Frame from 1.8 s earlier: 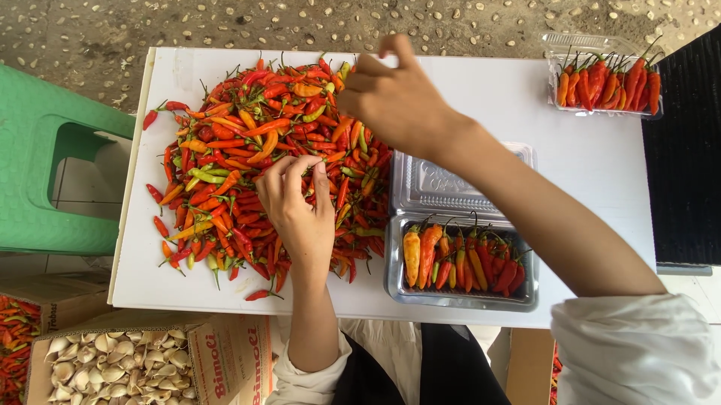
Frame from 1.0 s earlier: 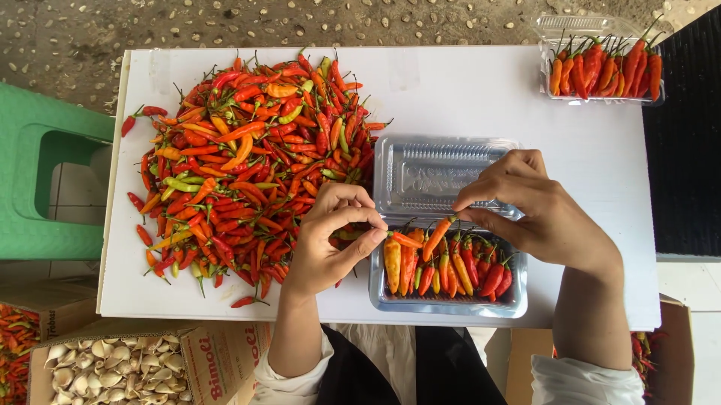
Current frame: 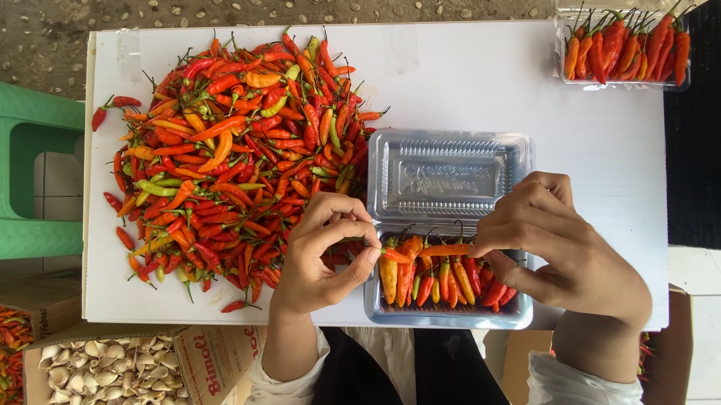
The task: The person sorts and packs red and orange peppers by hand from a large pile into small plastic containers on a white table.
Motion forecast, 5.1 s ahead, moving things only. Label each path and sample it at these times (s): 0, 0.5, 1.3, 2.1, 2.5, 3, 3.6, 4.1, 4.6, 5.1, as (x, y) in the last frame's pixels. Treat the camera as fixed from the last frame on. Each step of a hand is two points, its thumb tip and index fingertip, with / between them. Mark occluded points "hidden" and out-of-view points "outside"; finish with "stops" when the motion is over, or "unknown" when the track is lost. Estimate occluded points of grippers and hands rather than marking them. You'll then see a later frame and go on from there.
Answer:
slender orange pepper: (446, 250) (446, 265) (423, 274) (421, 283) (421, 285) (419, 295) (420, 285) stops
small orange pepper: (397, 255) (399, 249) (396, 246) (407, 263) (413, 274) (428, 289) (436, 283) stops
left hand: (376, 248)/(378, 246) (371, 243)/(375, 239) (371, 240)/(375, 237) (388, 257)/(391, 250) (397, 266)/(398, 257) (418, 271)/(420, 264) (401, 254)/(400, 250) (396, 247)/(393, 241) stops
right hand: (484, 257)/(477, 256) (486, 256)/(480, 259) (448, 259)/(443, 260) (443, 262)/(436, 259) (447, 260)/(433, 255) (429, 288)/(423, 272) (448, 278)/(438, 268) (443, 284)/(434, 273) (460, 272)/(445, 259) (454, 270)/(446, 265)

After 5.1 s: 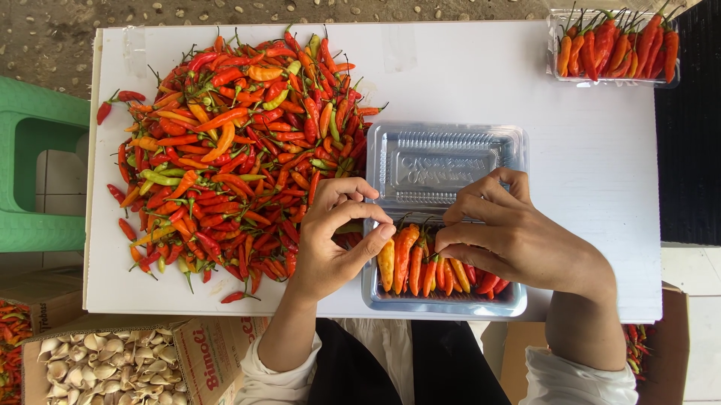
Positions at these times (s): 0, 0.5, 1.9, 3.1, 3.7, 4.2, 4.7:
short red pepper: hidden hidden hidden hidden hidden (435, 205) (455, 274)
small red-orange pepper: hidden hidden hidden hidden hidden (338, 181) (377, 224)
left hand: (389, 228)/(388, 223) (388, 226)/(387, 221) (272, 188)/(273, 182) (276, 141)/(275, 135) (288, 147)/(288, 136) (324, 162)/(325, 150) (374, 194)/(384, 178)
right hand: (448, 254)/(440, 249) (446, 254)/(435, 247) (445, 257)/(445, 246) (321, 109)/(294, 114) (322, 110)/(321, 111) (455, 190)/(451, 190) (476, 259)/(466, 253)

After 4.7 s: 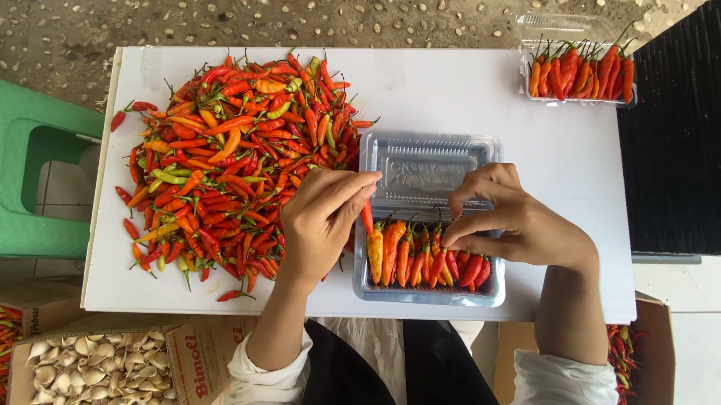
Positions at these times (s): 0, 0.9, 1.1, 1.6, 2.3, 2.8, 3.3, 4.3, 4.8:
short red pepper: (437, 264) (452, 260) (453, 261) hidden hidden hidden hidden hidden hidden
small red-orange pepper: (366, 215) (426, 262) (430, 271) (440, 275) stops
left hand: (363, 188)/(372, 173) (425, 242)/(422, 234) (439, 251)/(441, 241) (444, 256)/(451, 247) (443, 249)/(453, 246) (417, 224)/(421, 218) (394, 207)/(401, 201) (388, 203)/(394, 197) (334, 195)/(357, 218)
right hand: (456, 252)/(447, 246) (454, 235)/(442, 231) (459, 219)/(448, 213) (458, 211)/(448, 206) (450, 211)/(442, 207) (452, 239)/(447, 223) (445, 229)/(438, 219) (443, 254)/(441, 246) (443, 241)/(442, 239)

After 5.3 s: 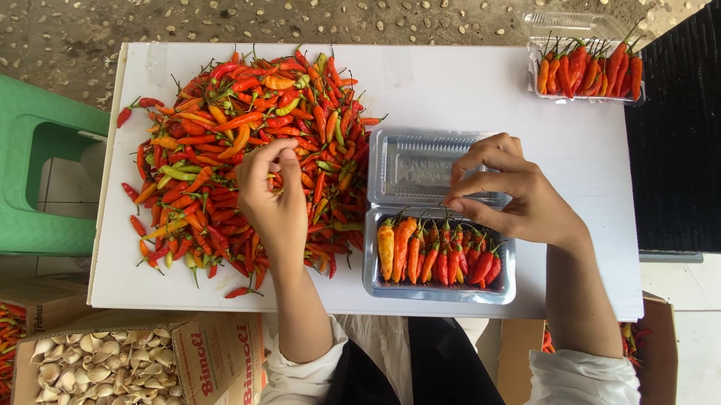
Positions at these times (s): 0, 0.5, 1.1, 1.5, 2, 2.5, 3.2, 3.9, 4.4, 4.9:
plump orange-red pepper: hidden hidden hidden hidden hidden hidden hidden hidden (414, 177) (469, 245)
small light green pepper: hidden hidden (337, 140) (337, 140) (337, 140) (335, 144) (324, 148) (324, 153) (330, 148) (345, 153)
left hand: (284, 152)/(295, 143) (307, 153)/(306, 144) (320, 144)/(319, 131) (327, 140)/(321, 124) (327, 144)/(322, 124) (325, 147)/(321, 139) (318, 150)/(314, 144) (312, 146)/(314, 139) (319, 144)/(319, 139) (331, 149)/(329, 146)
right hand: (451, 205)/(447, 205) (369, 133)/(367, 127) (337, 106)/(346, 117) (346, 116)/(350, 124) (339, 123)/(341, 129) (326, 139)/(331, 139) (332, 106)/(344, 101) (330, 102)/(340, 105) (435, 153)/(433, 147) (489, 229)/(482, 225)

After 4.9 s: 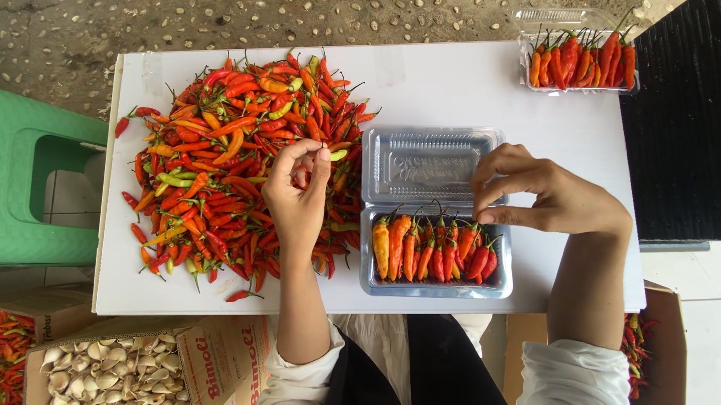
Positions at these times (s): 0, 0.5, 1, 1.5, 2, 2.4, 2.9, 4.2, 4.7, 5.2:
plump orange-red pepper: (465, 242) (466, 260) (480, 263) stops
small light green pepper: (338, 155) (350, 163) (470, 267) (460, 271) (459, 270) (459, 270) (459, 263) stops
left hand: (324, 152)/(322, 149) (335, 161)/(332, 154) (463, 258)/(467, 246) (474, 249)/(469, 240) (470, 247)/(473, 247) (464, 249)/(470, 245) (372, 179)/(377, 171) (374, 181)/(378, 173) stops
right hand: (485, 225)/(477, 221) (480, 242)/(463, 235) (476, 239)/(459, 225) (476, 237)/(469, 234) (480, 239)/(471, 232) (476, 239)/(466, 235) (473, 251)/(469, 245) (469, 249)/(458, 232) (478, 247)/(460, 227) (479, 239)/(472, 228)

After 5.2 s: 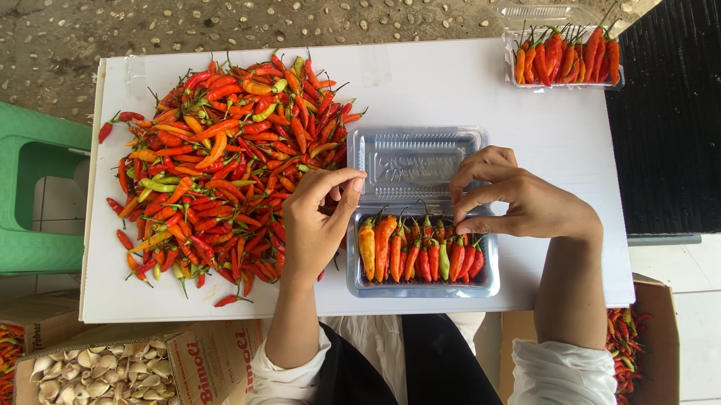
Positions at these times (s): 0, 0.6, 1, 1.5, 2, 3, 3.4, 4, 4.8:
long red-orange pepper: hidden hidden hidden hidden hidden hidden (358, 139) (490, 244) (485, 255)
curved yellow-orange pepper: (216, 150) (216, 150) (216, 150) (216, 150) (216, 150) (216, 147) (231, 148) (330, 177) (359, 194)
left hand: (357, 184)/(363, 178) (357, 185)/(363, 178) (260, 166)/(263, 157) (232, 164)/(231, 151) (211, 172)/(190, 154) (235, 160)/(212, 145) (239, 157)/(229, 148) (327, 187)/(319, 177) (356, 204)/(349, 200)
right hand: (463, 237)/(457, 227) (463, 237)/(449, 228) (458, 237)/(452, 233) (417, 192)/(406, 182) (291, 163)/(294, 158) (266, 130)/(271, 117) (383, 137)/(368, 123) (508, 225)/(484, 218) (493, 234)/(480, 219)

